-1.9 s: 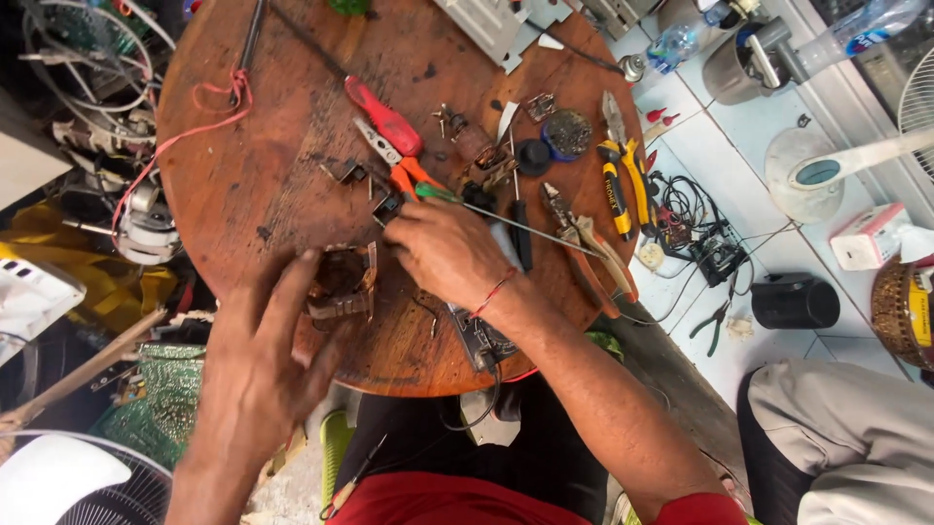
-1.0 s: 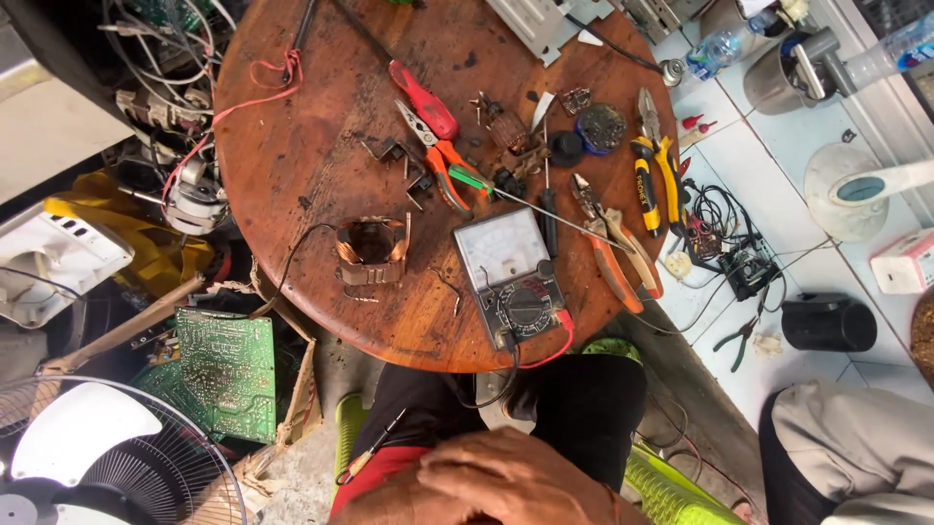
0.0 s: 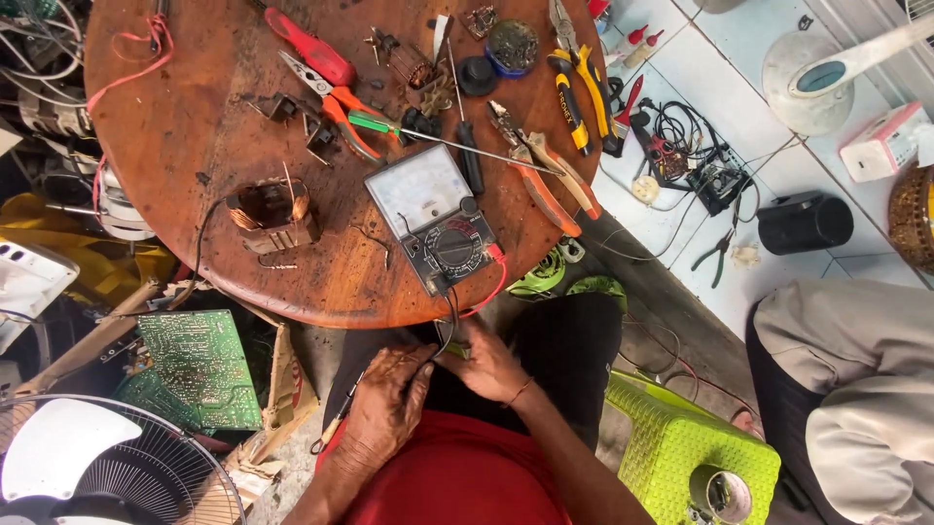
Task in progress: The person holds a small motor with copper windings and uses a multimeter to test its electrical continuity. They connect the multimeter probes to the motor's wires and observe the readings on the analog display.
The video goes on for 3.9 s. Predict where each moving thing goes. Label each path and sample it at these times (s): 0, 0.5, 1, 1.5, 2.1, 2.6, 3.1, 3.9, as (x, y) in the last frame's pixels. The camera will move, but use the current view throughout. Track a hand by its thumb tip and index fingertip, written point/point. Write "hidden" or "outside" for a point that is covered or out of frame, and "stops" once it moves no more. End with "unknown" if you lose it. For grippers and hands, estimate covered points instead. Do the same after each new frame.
red multimeter probe: hidden hidden hidden (593, 357) (490, 376) (672, 414) (451, 469) (508, 407)
black multimeter probe: (339, 417) (339, 417) (339, 417) (366, 407) (401, 395) (419, 377) (435, 361) (366, 360)
left hand: (428, 370)/(436, 348) (442, 417)/(450, 357) (511, 403)/(516, 426) (521, 446)/(534, 474) (501, 497)/(530, 510) (405, 419)/(394, 381) (377, 390)/(404, 359) (375, 425)/(386, 394)
right hand: (437, 351)/(435, 318) (493, 342)/(479, 342) (551, 380)/(520, 381) (578, 358)/(547, 357) (458, 408)/(435, 399) (601, 412)/(618, 400) (448, 487)/(441, 449) (513, 418)/(520, 345)

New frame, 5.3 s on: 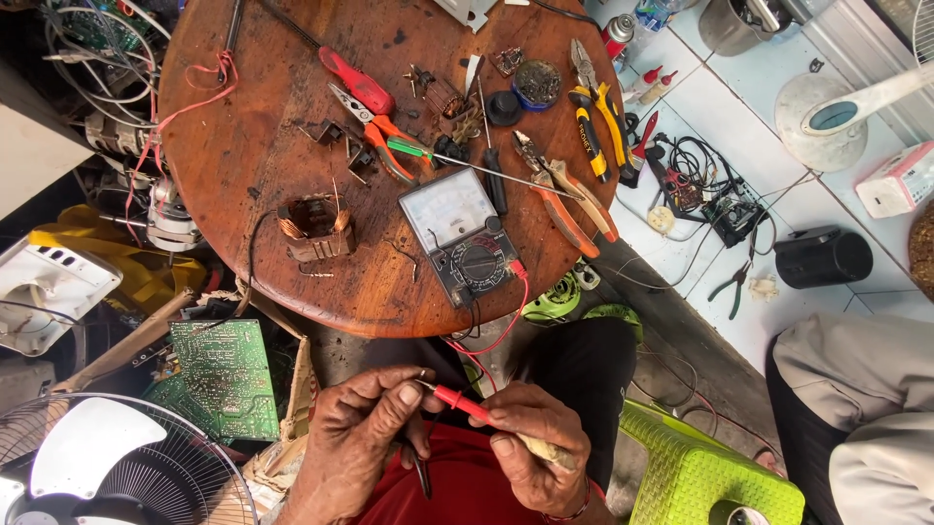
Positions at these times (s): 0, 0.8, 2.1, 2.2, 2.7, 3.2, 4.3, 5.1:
red multimeter probe: (489, 419) (455, 373) (396, 312) (384, 294) (374, 265) stops
black multimeter probe: (413, 445) (358, 380) (262, 237) (254, 245) (253, 254) (252, 258) (275, 259) (272, 267)
left hand: (415, 391)/(430, 381) (365, 356)/(381, 348) (270, 220)/(281, 218) (259, 232)/(268, 226) (249, 251)/(265, 245) (248, 259)/(259, 254) (270, 261)/(279, 260) (266, 268)/(276, 271)
right hand: (502, 437)/(493, 415) (464, 391)/(440, 367) (397, 322)/(388, 284) (385, 307)/(382, 263) (383, 280)/(369, 257) (378, 278)/(364, 250) (386, 282)/(367, 254) (381, 279)/(369, 266)

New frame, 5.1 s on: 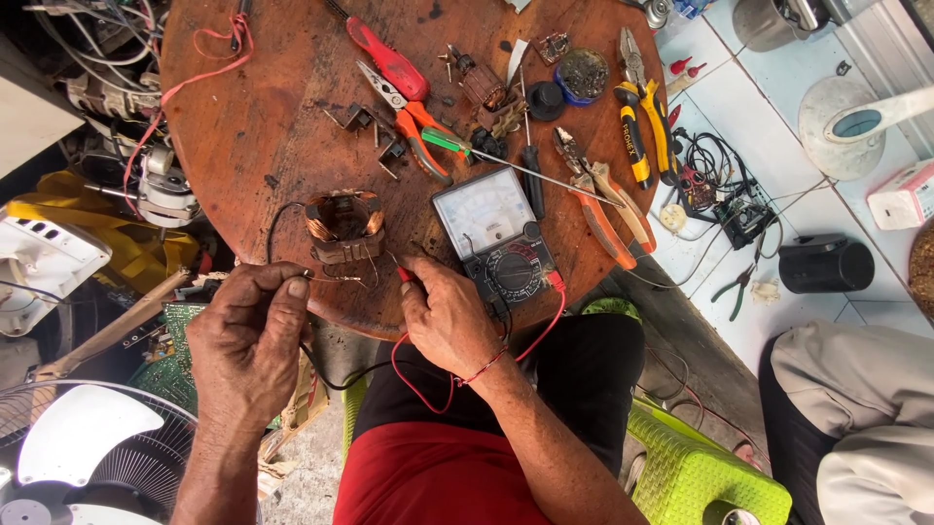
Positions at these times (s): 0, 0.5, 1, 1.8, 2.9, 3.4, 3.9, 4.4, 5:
black multimeter probe: (302, 279) (303, 279) (301, 278) (296, 276) (316, 332) (315, 336) (283, 324) (263, 331) (351, 321)
left hand: (297, 280)/(305, 282) (297, 282)/(304, 279) (294, 281)/(301, 277) (296, 280)/(301, 271) (318, 329)/(320, 319) (314, 332)/(318, 323) (280, 330)/(286, 323) (262, 333)/(265, 323) (354, 308)/(350, 292)
right hand: (411, 287)/(398, 271) (406, 279)/(394, 259) (406, 281)/(394, 256) (406, 287)/(395, 261) (405, 287)/(392, 260) (414, 283)/(402, 258) (414, 284)/(402, 257) (409, 286)/(395, 257) (398, 285)/(384, 257)

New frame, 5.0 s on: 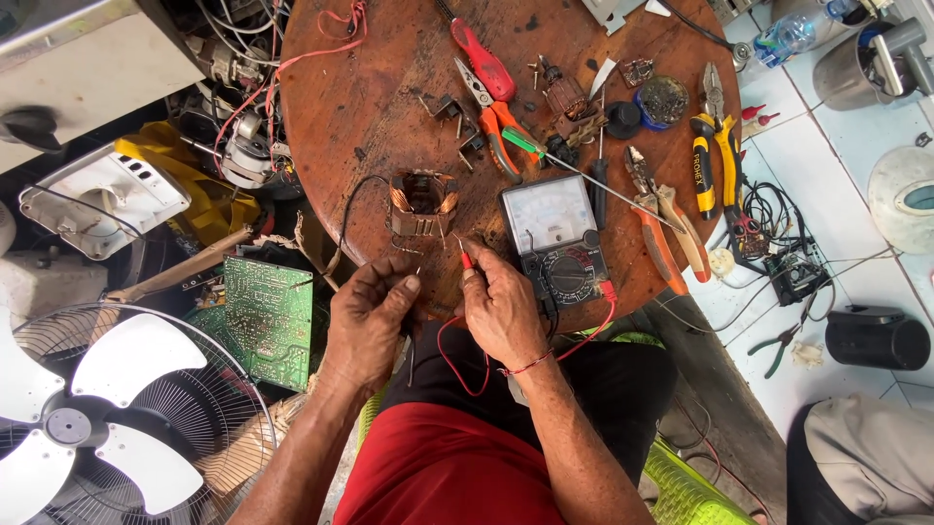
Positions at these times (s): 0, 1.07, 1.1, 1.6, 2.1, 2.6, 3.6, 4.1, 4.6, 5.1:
black multimeter probe: (409, 292) (410, 282) (410, 282) (406, 292) (305, 297) (295, 289) (380, 283) (381, 281) stops
left hand: (415, 279)/(412, 265) (414, 258)/(413, 273) (414, 258)/(413, 273) (406, 287)/(405, 290) (300, 299)/(298, 287) (290, 291)/(300, 290) (379, 284)/(382, 271) (378, 282)/(384, 278) (386, 285)/(391, 274) (384, 281)/(387, 268)

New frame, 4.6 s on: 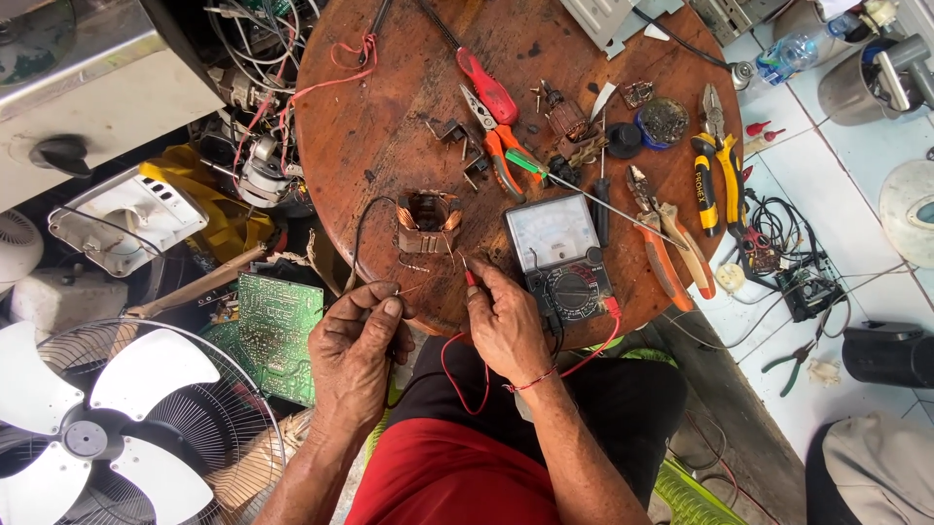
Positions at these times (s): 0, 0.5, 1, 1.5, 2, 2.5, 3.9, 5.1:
motor stator with copper windings: (428, 223) (428, 223) (428, 223) (428, 223) (428, 223) (428, 223) (599, 359) (685, 451)
red multimeter probe: (470, 279) (469, 278) (474, 278) (437, 321) (467, 352) (667, 287) hidden hidden
black multimeter probe: (395, 298) (393, 294) (389, 290) (409, 303) (407, 315) hidden hidden hidden
left hand: (392, 301)/(397, 290) (391, 297)/(393, 285) (385, 289)/(396, 295) (409, 309)/(412, 304) (399, 322)/(405, 310) (405, 270)/(370, 234) (529, 335)/(611, 325) (610, 468)/(639, 389)
right hand: (472, 288)/(465, 259) (473, 288)/(466, 262) (480, 289)/(469, 254) (449, 333)/(436, 304) (441, 376)/(442, 317) (648, 296)/(662, 269) (690, 480)/(661, 309) (739, 504)/(753, 442)

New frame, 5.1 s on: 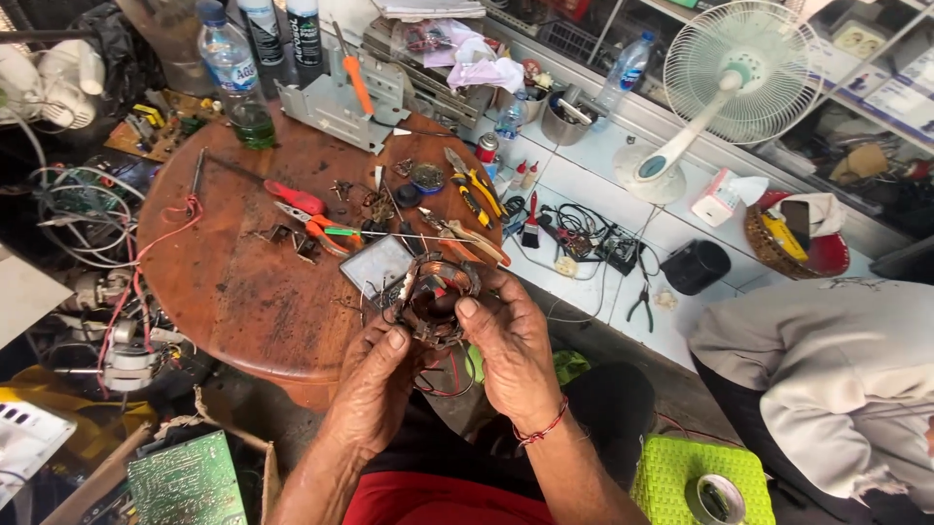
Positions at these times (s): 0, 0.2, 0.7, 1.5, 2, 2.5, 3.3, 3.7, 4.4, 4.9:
motor stator with copper windings: (435, 300) (436, 296) (447, 290) (450, 304) (466, 316) (489, 313) (487, 340) (448, 323) (432, 323) (438, 327)
left hand: (405, 334)/(426, 300) (401, 324)/(420, 329) (444, 334)/(442, 307) (490, 326)/(435, 260) (476, 340)/(453, 263) (490, 318)/(474, 268) (494, 360)/(501, 344) (445, 325)/(434, 290) (407, 321)/(432, 290) (436, 330)/(430, 280)
right hand: (465, 307)/(467, 279) (467, 311)/(466, 279) (488, 299)/(461, 268) (524, 296)/(514, 276) (516, 289)/(499, 276) (528, 317)/(504, 298) (512, 373)/(499, 360) (554, 322)/(542, 309) (483, 333)/(488, 326) (464, 336)/(471, 329)

